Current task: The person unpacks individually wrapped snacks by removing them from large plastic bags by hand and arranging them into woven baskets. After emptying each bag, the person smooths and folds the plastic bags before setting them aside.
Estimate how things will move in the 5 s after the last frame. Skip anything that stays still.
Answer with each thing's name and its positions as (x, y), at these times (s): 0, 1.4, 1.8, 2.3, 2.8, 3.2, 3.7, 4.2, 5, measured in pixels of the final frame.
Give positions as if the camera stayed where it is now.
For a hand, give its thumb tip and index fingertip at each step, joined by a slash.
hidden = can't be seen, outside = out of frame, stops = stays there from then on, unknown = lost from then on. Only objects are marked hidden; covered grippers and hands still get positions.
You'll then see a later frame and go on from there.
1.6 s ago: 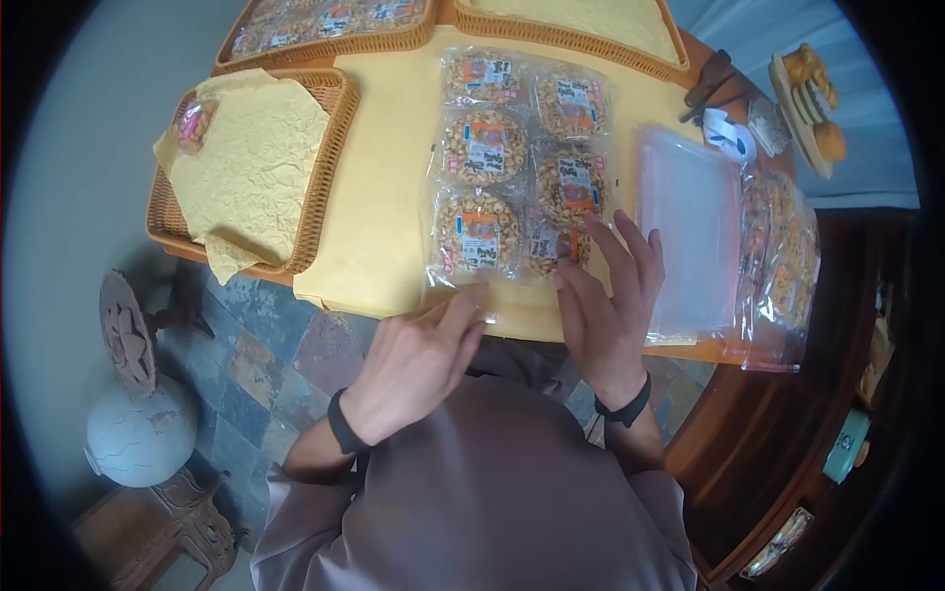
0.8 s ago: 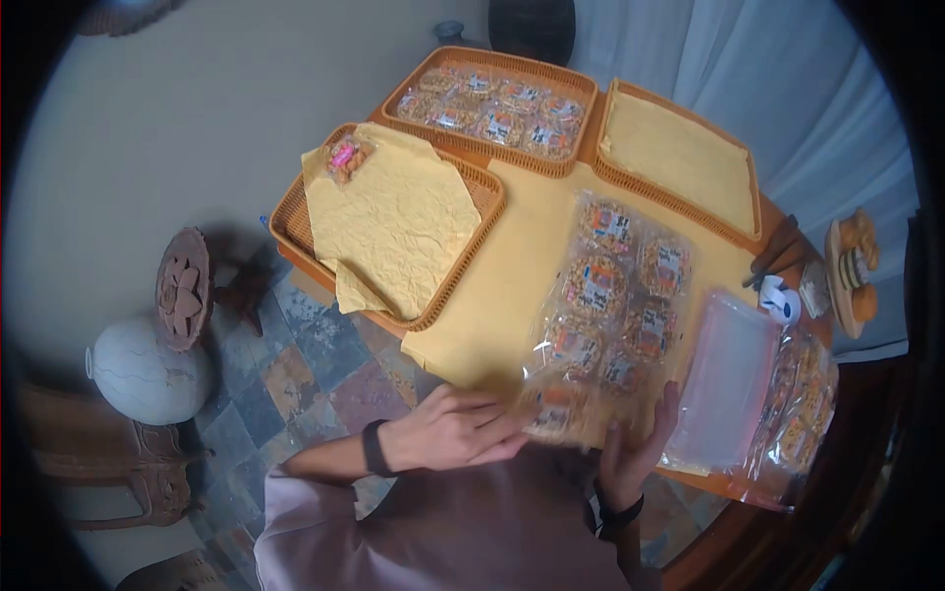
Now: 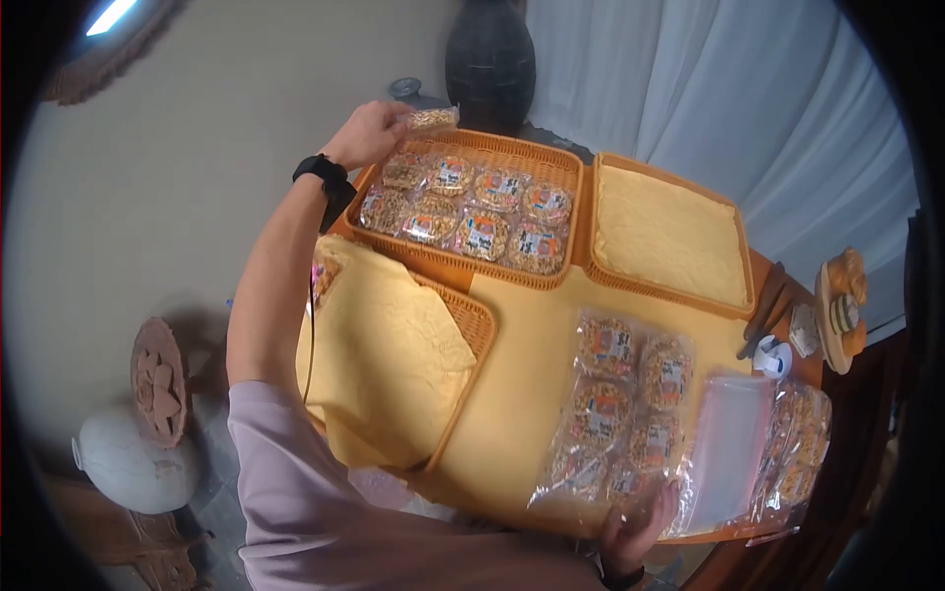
wrapped round grain snack: (431, 118) (406, 163) stops
wrapped round grain snack: (579, 471) (579, 471) (579, 471) (579, 471) (580, 478) (581, 481) (576, 487) (570, 493) (382, 208)
left hand: (406, 121)/(409, 116) (457, 405)/(477, 390) (556, 545)/(590, 531) (583, 500)/(592, 469) (585, 501)/(592, 479) (592, 503)/(595, 479) (590, 500)/(592, 472) (551, 533)/(565, 504) (378, 209)/(391, 193)

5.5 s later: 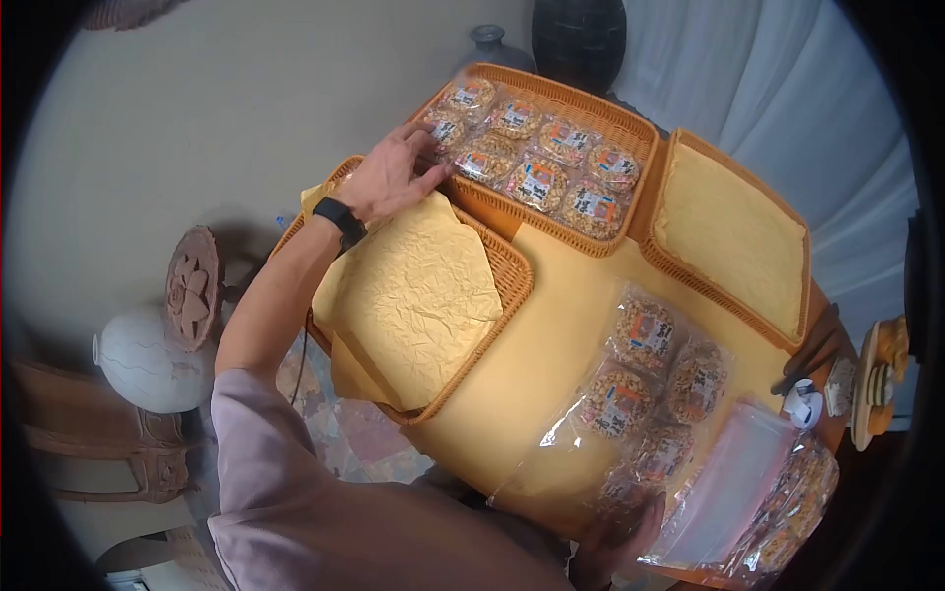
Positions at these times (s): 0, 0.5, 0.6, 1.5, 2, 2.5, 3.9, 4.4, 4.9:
wrapped round grain snack: (622, 493) (622, 493) (622, 493) (622, 493) (622, 493) (622, 493) (618, 490) (539, 553) (457, 207)
left hand: (445, 170)/(432, 143) (511, 119)/(489, 79) (512, 123)/(489, 86) (509, 153)/(461, 107) (527, 151)/(488, 96) (507, 146)/(465, 98) (593, 506)/(597, 465) (512, 543)/(542, 515) (417, 207)/(426, 176)

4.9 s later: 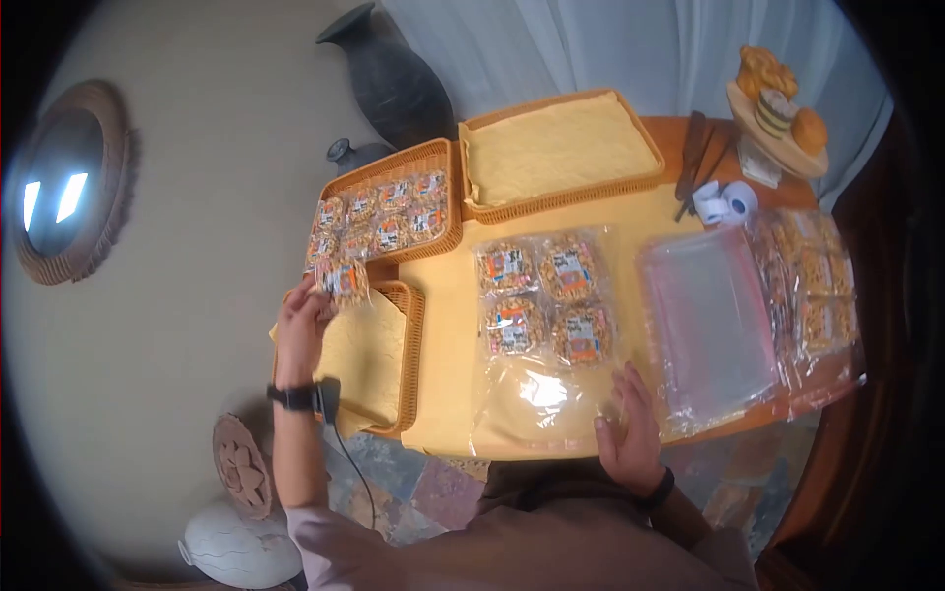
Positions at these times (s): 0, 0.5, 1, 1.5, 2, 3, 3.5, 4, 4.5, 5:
wrapped round grain snack: (343, 281) (354, 196) stops
wrapped round grain snack: (583, 334) (583, 334) (583, 334) (583, 334) (583, 334) (583, 334) (573, 394) (562, 388) (518, 473) (343, 255)
left hand: (318, 293)/(318, 275) (333, 202)/(336, 199) (357, 190)/(350, 179) (369, 206)/(361, 192) (460, 407)/(477, 372) (574, 370)/(581, 362) (557, 420)/(559, 420) (546, 403)/(550, 409) (490, 491)/(508, 444) (328, 271)/(344, 264)
right hand: (602, 423)/(620, 381) (606, 414)/(622, 380) (605, 411)/(622, 381) (608, 414)/(621, 382) (599, 415)/(619, 383) (606, 423)/(619, 395) (601, 430)/(609, 402) (600, 424)/(602, 404) (598, 421)/(602, 399) (593, 418)/(599, 396)

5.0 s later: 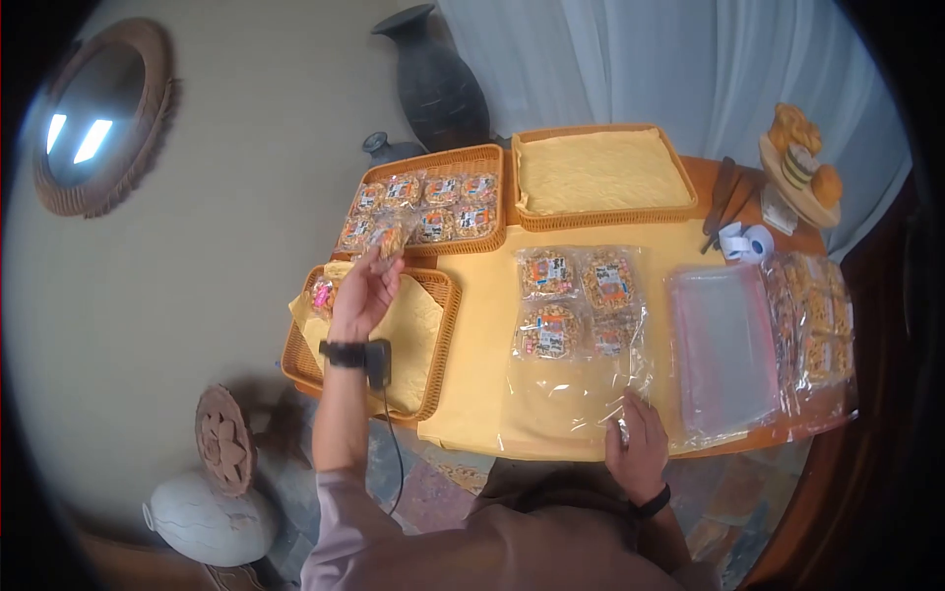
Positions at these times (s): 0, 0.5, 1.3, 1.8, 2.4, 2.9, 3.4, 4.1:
left hand: (372, 249)/(388, 246) (385, 233)/(395, 241) (388, 234)/(393, 254) (391, 236)/(395, 259) (374, 224)/(373, 231) (386, 238)/(394, 213) (410, 209)/(398, 185) (435, 200)/(406, 186)

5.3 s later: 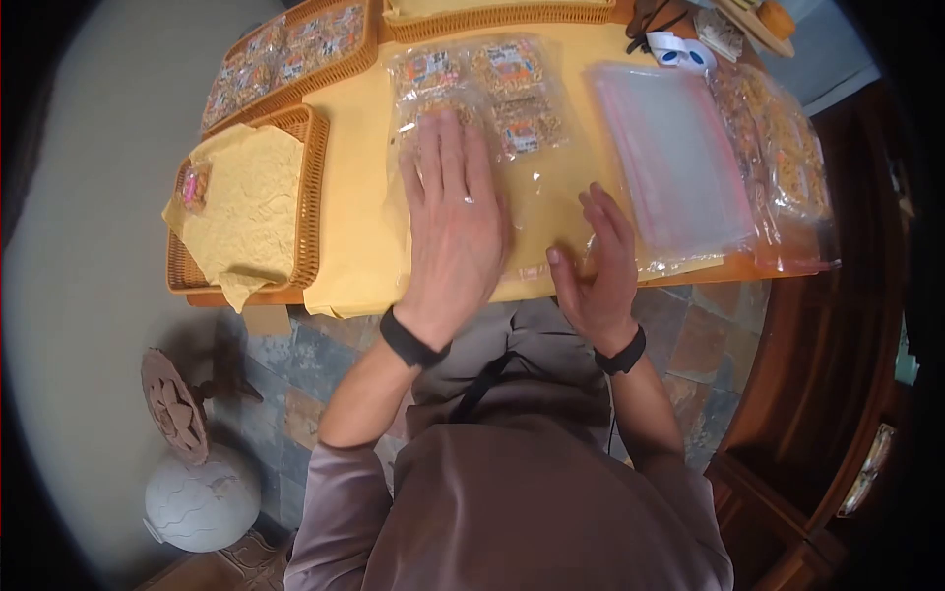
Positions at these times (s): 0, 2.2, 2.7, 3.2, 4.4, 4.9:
wrapped round grain snack: (443, 130) hidden (287, 13) (315, 18) (308, 14) (308, 14)

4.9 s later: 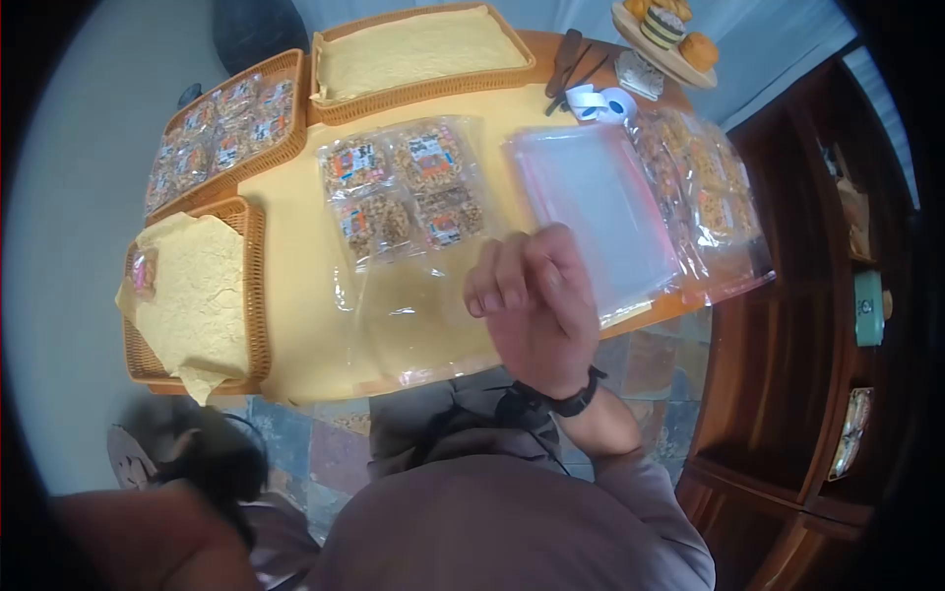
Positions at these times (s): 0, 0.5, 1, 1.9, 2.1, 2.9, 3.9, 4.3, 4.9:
right hand: (547, 268)/(529, 260) (483, 420)/(479, 408) (500, 418)/(500, 407) (500, 413)/(476, 405) (502, 413)/(478, 402) (498, 415)/(481, 405) (507, 395)/(503, 368) (518, 386)/(519, 364) (532, 382)/(537, 357)

